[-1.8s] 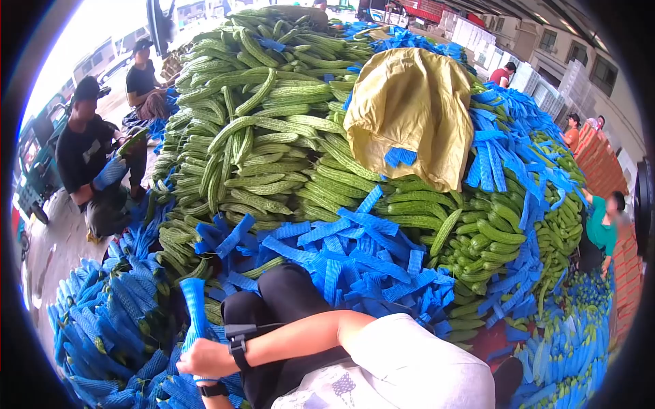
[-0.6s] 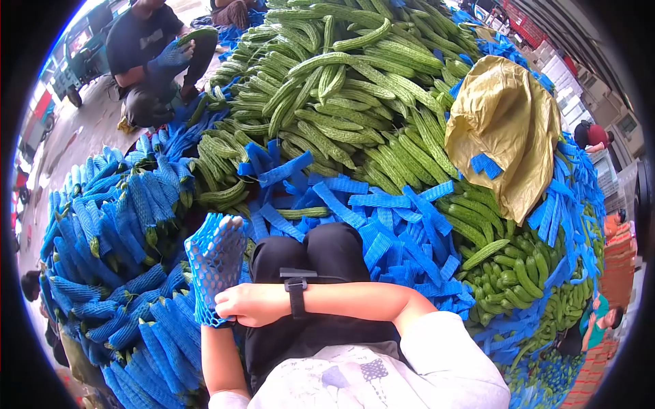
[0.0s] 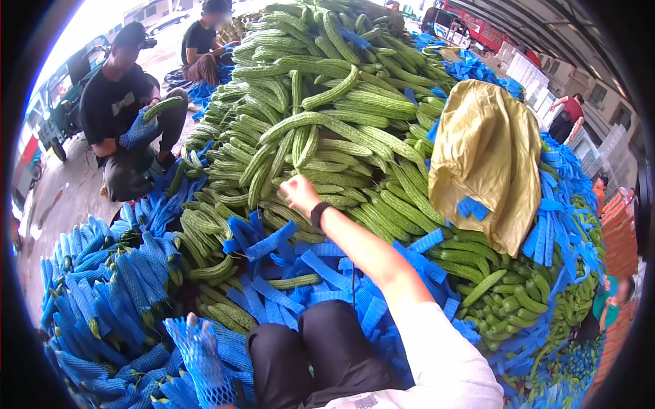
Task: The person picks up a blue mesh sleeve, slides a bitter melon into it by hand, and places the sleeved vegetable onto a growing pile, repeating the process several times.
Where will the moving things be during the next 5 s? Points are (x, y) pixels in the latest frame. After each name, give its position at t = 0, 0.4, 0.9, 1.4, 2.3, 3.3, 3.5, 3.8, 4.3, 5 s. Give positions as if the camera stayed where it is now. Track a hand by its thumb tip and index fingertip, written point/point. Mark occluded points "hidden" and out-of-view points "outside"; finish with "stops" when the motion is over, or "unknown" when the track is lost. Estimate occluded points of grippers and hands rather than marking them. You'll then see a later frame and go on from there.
blue mesh sleeve: (203, 363) (214, 347) (255, 378) outside (201, 382) outside outside outside hidden hidden
long green bitter melon: (309, 146) (312, 142) (327, 200) (216, 353) (199, 398) outside hidden outside hidden hidden
left hand: (197, 334)/(172, 319) (212, 317)/(193, 305) (274, 365)/(250, 311) (241, 392)/(226, 365) outside/(215, 406) outside outside outside outside (222, 406)/(224, 406)
right hand: (277, 186)/(286, 188) (298, 149)/(309, 158) (328, 237)/(314, 235) (249, 391)/(242, 364) (199, 347)/(196, 324) outside/(205, 403) (246, 374)/(230, 365) (245, 370)/(236, 363) (243, 359)/(239, 353) (293, 245)/(293, 241)

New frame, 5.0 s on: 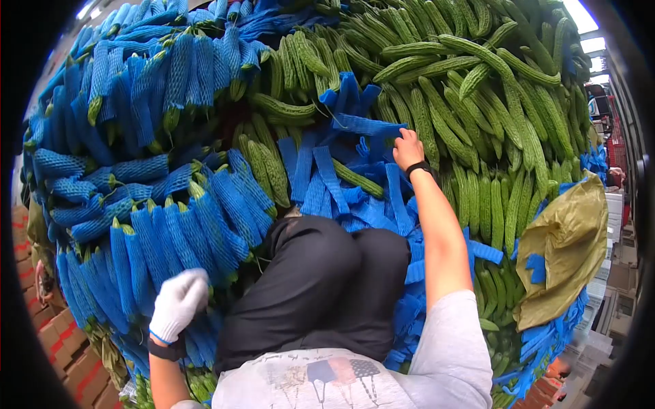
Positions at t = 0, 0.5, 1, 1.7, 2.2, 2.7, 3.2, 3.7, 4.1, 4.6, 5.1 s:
blue mesh sleeve: (368, 126) (404, 131) (431, 195) (442, 224) (391, 167) (326, 188) (354, 203) (321, 152) (256, 153) (255, 187) (264, 192)
left hand: (204, 290)/(204, 288) (530, 346)/(524, 267) outside unknown
right hand: (396, 151)/(399, 147) (410, 159)/(411, 154) (469, 239)/(473, 222) (460, 276)/(464, 263) (393, 235)/(394, 218) (351, 261)/(359, 234) (386, 266)/(389, 258) (291, 317)/(296, 308) (289, 294)/(289, 285) (423, 170)/(429, 170) (414, 155)/(429, 149)

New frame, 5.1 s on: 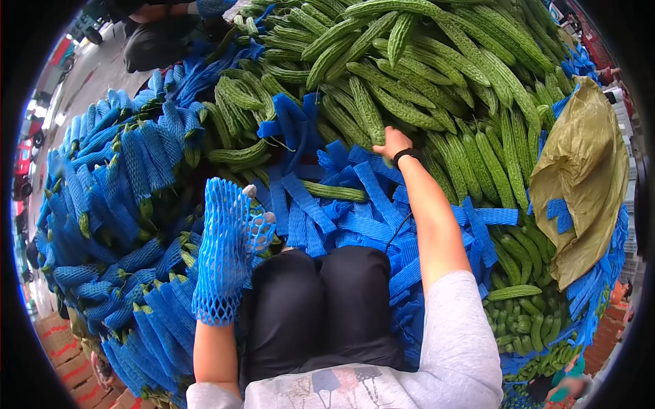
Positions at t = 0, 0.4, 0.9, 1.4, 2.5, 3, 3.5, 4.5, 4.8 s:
blue mesh sleeve: (225, 251) (226, 328) (227, 389) (202, 369) (215, 368) (170, 383) (152, 399) hidden hidden
long green bitter melon: (367, 110) (345, 146) (192, 337) (173, 345) (211, 384) (164, 382) (148, 403) hidden hidden
left hand: (228, 203)/(252, 192) (279, 318)/(225, 227) (213, 376)/(214, 346) (204, 370)/(191, 338) (213, 401)/(147, 361) (213, 389)/(142, 355) (161, 398)/(150, 391) (257, 381)/(254, 383) (235, 385)/(238, 392)
right hand: (376, 146)/(390, 132) (329, 182)/(319, 170) (239, 371)/(243, 332) (164, 349)/(172, 343) (198, 368)/(175, 370) (165, 387)/(149, 358) (242, 329)/(224, 310) (401, 227)/(405, 223) (396, 253)/(403, 238)

